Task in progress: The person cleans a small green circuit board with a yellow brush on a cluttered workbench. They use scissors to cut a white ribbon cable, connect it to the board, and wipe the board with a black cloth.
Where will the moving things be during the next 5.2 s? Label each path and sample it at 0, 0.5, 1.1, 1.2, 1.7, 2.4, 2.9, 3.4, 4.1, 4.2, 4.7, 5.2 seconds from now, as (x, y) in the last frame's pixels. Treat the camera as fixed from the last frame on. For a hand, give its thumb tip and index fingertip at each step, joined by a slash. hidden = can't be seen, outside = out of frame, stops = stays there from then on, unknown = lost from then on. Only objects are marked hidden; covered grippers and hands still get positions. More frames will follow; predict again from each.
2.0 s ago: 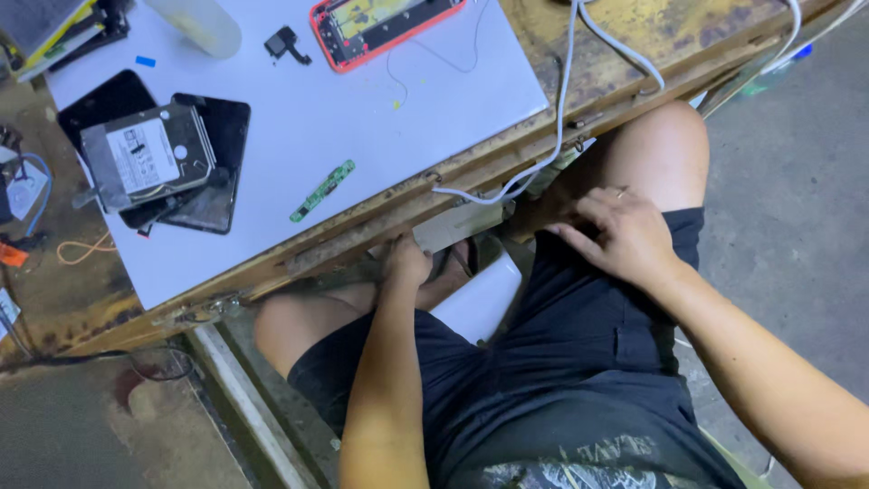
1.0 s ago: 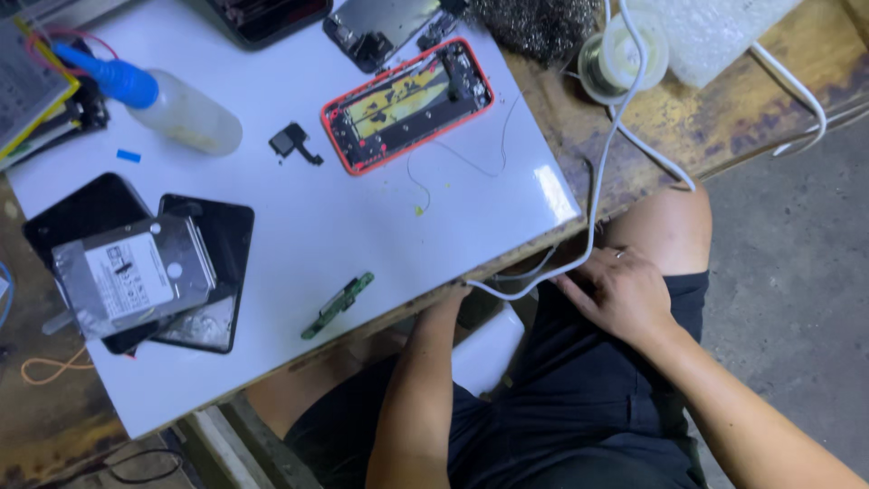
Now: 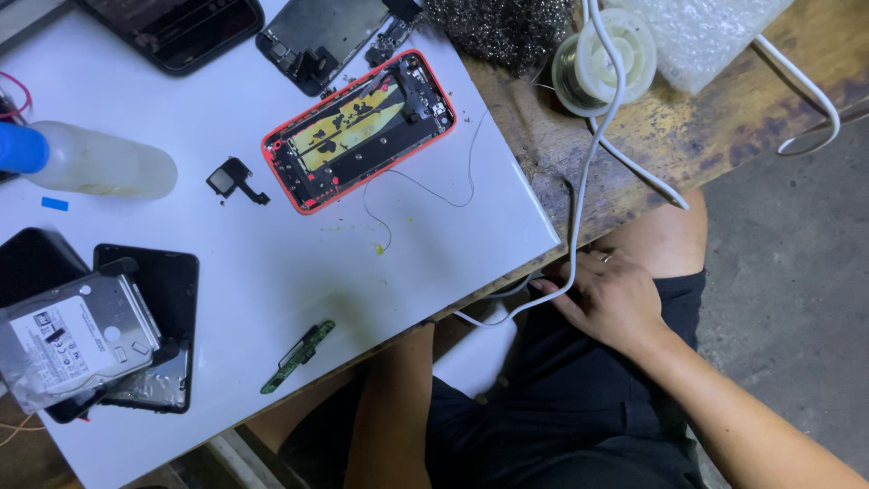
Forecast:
wooden drawer: (480, 323) (480, 323) (480, 323) (480, 323) (480, 323) (490, 237) (519, 302) outside stops
long curled white strip: hidden hidden hidden hidden (464, 375) (501, 360) outside outside outside (463, 487) (488, 480) (647, 311)
left hand: (433, 265)/(422, 251) (418, 265)/(408, 255) (386, 275)/(378, 270) (383, 287)/(375, 282) (457, 425)/(456, 404) (446, 301)/(425, 270) (361, 373)/(352, 349) outside outside outside outside/(410, 476) (366, 488)/(353, 465)
right hand: (540, 290)/(565, 281) (536, 289)/(563, 283) (537, 285)/(563, 279) (539, 287)/(559, 276) (518, 393)/(500, 333) (543, 348)/(523, 313) (578, 453)/(557, 410) outside outside/(572, 474) outside/(564, 468) (568, 461)/(552, 445) (699, 372)/(705, 349)

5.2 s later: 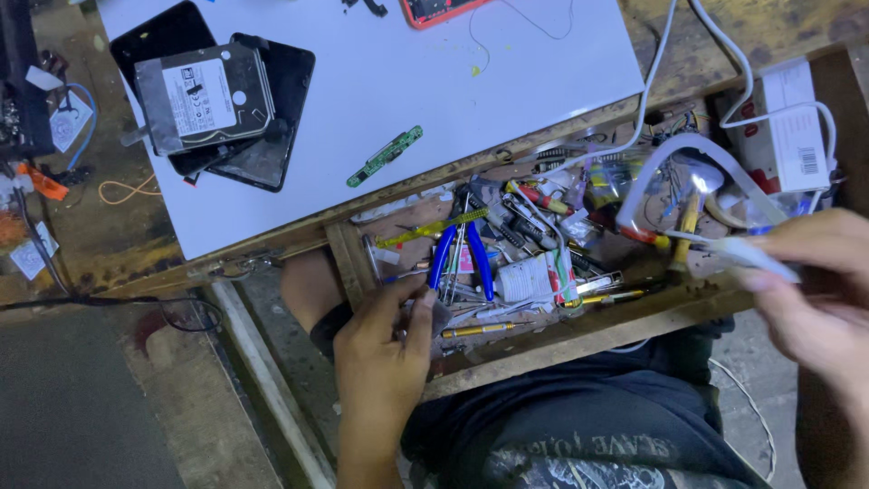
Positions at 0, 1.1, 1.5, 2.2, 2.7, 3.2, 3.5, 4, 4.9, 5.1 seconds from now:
long curled white strip: (706, 190) (679, 192) (677, 194) (665, 188) (663, 188) (665, 186) (664, 187) (674, 193) (675, 195) (689, 201)
metal scissors: hidden hidden hidden hidden hidden hidden hidden hidden (440, 315) (414, 351)
left hand: (422, 300)/(414, 280) (500, 319)/(489, 306) (497, 306)/(489, 298) (405, 235)/(373, 207) (517, 308)/(518, 295) (442, 291)/(441, 270) (457, 301)/(457, 282) (439, 298)/(443, 277) (424, 340)/(423, 309) (411, 362)/(404, 333)
right hand: (748, 248)/(758, 224) (627, 254)/(627, 235) (622, 248)/(622, 231) (618, 243)/(618, 227) (618, 245)/(618, 227) (619, 243)/(617, 226) (618, 245)/(616, 227) (618, 268)/(614, 245) (613, 261)/(613, 238) (634, 263)/(608, 242)

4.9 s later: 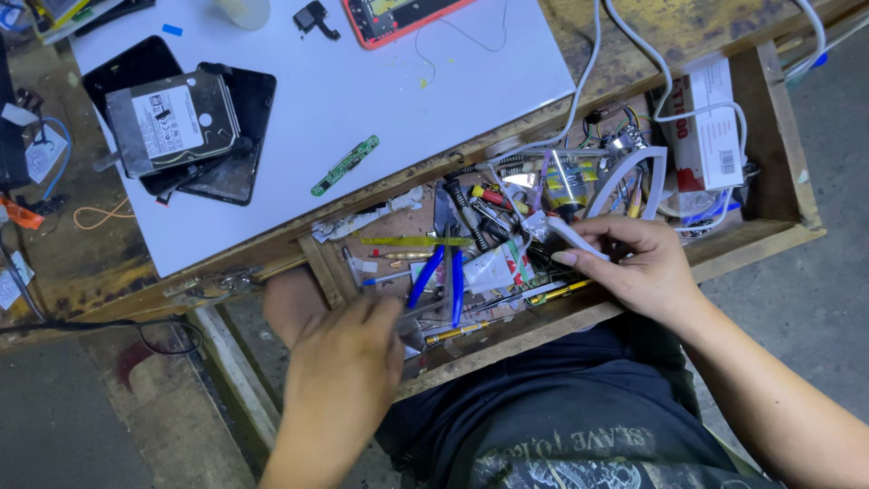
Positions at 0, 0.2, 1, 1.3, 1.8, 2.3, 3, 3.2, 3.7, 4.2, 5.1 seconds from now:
long curled white strip: (618, 193) (627, 197) (604, 248) (585, 249) (628, 221) (696, 248) (682, 241) (681, 242) (651, 320) (362, 336) (581, 390)
metal scissors: (407, 319) (382, 354) (555, 378) (567, 404) (450, 359) (492, 359) (508, 359) (506, 354) (415, 432) (300, 462) (455, 431)
left hand: (394, 343)/(391, 315) (380, 365)/(372, 338) (530, 407)/(549, 411) (586, 466)/(576, 457) (507, 381)/(494, 356) (545, 411)/(491, 406) (542, 410)/(499, 421) (537, 397)/(510, 423) (490, 412)/(474, 362) (358, 396)/(358, 374) (468, 381)/(433, 363)
right hand: (568, 258)/(568, 236) (584, 257)/(561, 240) (567, 366)/(564, 367) (564, 410)/(556, 402) (548, 297)/(535, 291) (549, 309)/(531, 284) (549, 327)/(525, 310) (543, 324)/(521, 308) (527, 370)/(500, 338) (558, 353)/(540, 287) (606, 359)/(581, 341)

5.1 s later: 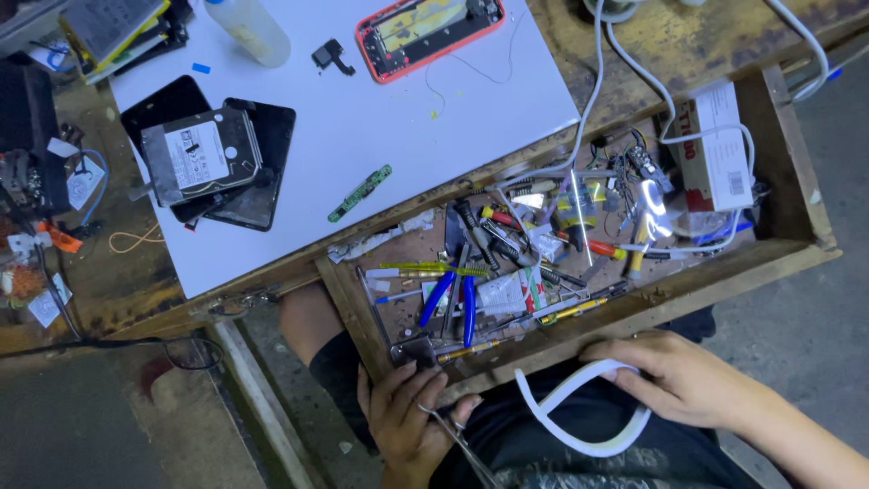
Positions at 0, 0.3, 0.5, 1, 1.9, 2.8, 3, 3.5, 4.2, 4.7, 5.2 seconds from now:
wooden drawer: (573, 242) (566, 239) (557, 236) (546, 195) (551, 199) (560, 233) (565, 237) stops
long curled white strip: (587, 407) (589, 416) (594, 421) (520, 362) hidden hidden hidden hidden hidden hidden hidden
metal scissors: (462, 446) (430, 449) (417, 448) (371, 350) (374, 351) (404, 444) (404, 446) (411, 455) (480, 326) (487, 317) (447, 337)
short white strip piece: (382, 273) (382, 273) (382, 273) (382, 273) (382, 273) (382, 273) (382, 273) (426, 267) (497, 259) (483, 259) (479, 240)
left hand: (475, 395)/(441, 377) (459, 393)/(423, 389) (447, 393)/(415, 393) (392, 289)/(378, 298) (387, 290)/(381, 300) (428, 380)/(422, 391) (426, 384)/(421, 393) (426, 379)/(419, 394) (519, 366)/(465, 380) (525, 350)/(480, 370) (487, 336)/(474, 325)
right hand: (612, 377)/(587, 359) (616, 373)/(592, 355) (624, 371)/(598, 352) (538, 327)/(530, 308) (460, 288)/(452, 274) (521, 322)/(514, 297) (399, 276)/(392, 264) (400, 272)/(393, 262) (520, 274)/(510, 249) (512, 272)/(500, 250) (510, 254)/(497, 226)

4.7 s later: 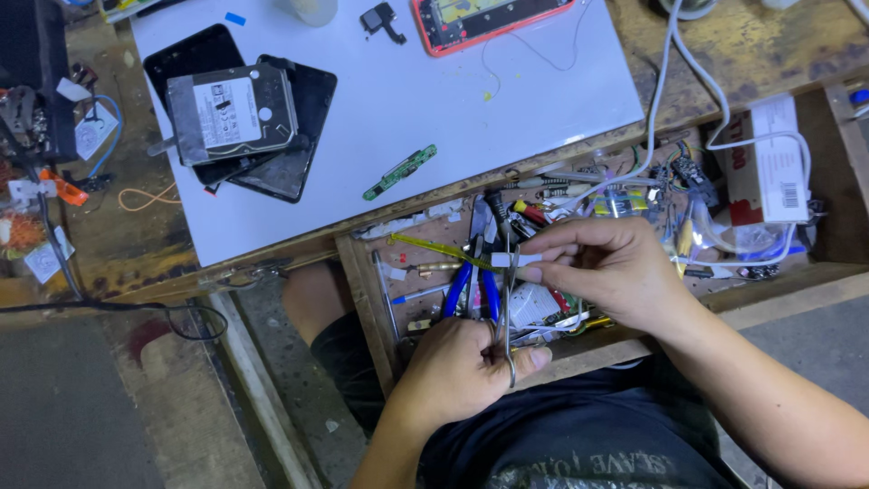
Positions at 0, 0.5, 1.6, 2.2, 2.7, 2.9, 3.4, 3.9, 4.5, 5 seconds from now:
metal scissors: (508, 319) (466, 338) (342, 254) (348, 250) (382, 348) (376, 341) (478, 322) (474, 312) (470, 295) (452, 328)
short white strip piece: (516, 259) (517, 241) (385, 172) (391, 174) (466, 276) (469, 274) (469, 256) (463, 267) (459, 250) (470, 250)
left hand: (548, 359)/(495, 374) (510, 340)/(494, 327) (364, 188)/(356, 179) (371, 189)/(364, 178) (441, 287)/(433, 277) (443, 288)/(439, 283) (530, 360)/(486, 372) (523, 351)/(487, 367) (502, 318)/(499, 366) (490, 320)/(490, 337)
right hand: (538, 274)/(527, 250) (542, 256)/(530, 225) (499, 206)/(491, 145) (498, 208)/(488, 147) (501, 272)/(484, 259) (499, 275)/(480, 268) (499, 253)/(478, 248) (494, 263)/(475, 258) (476, 248)/(462, 247) (483, 248)/(463, 246)

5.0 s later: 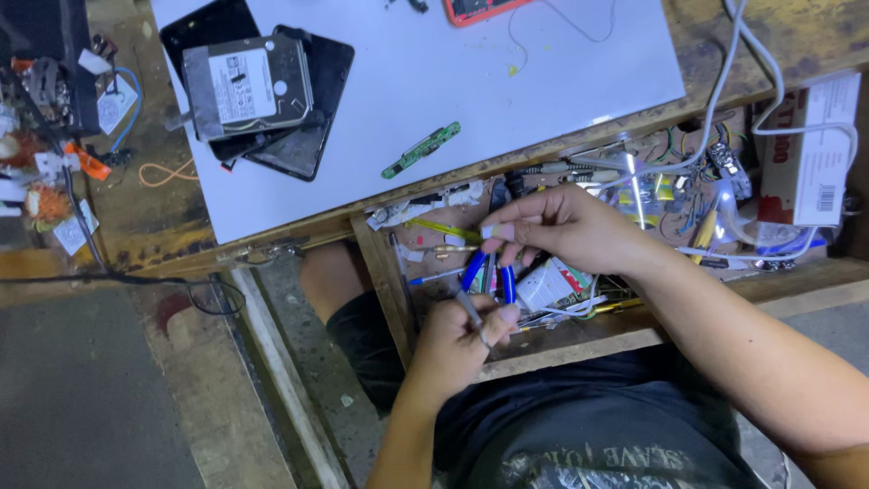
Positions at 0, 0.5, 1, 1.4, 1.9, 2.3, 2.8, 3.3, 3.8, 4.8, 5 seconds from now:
metal scissors: (471, 312) (474, 290) (420, 132) (434, 127) (500, 274) (451, 287) (501, 291) (497, 288) (497, 280) (413, 313) (454, 294)
short white strip piece: (494, 232) (495, 256) hidden hidden hidden (503, 245) (501, 238) (500, 245) (503, 240) (500, 249) (499, 250)
left hand: (511, 307)/(509, 323) (481, 262)/(477, 247) (409, 151)/(404, 124) (414, 158)/(412, 134) (477, 292)/(469, 274) (504, 286)/(485, 298) (550, 321)/(501, 348) (541, 317)/(510, 343) (536, 312)/(514, 355) (482, 273)/(477, 261) (491, 261)/(483, 251)
right hand: (508, 231)/(486, 228) (510, 254)/(488, 258) (509, 239)/(485, 223) (505, 242)/(482, 225) (523, 282)/(502, 265) (517, 254)/(501, 245) (515, 244)/(498, 234) (513, 247)/(497, 237) (508, 244)/(494, 236) (512, 248)/(494, 243) (513, 247)/(494, 244)

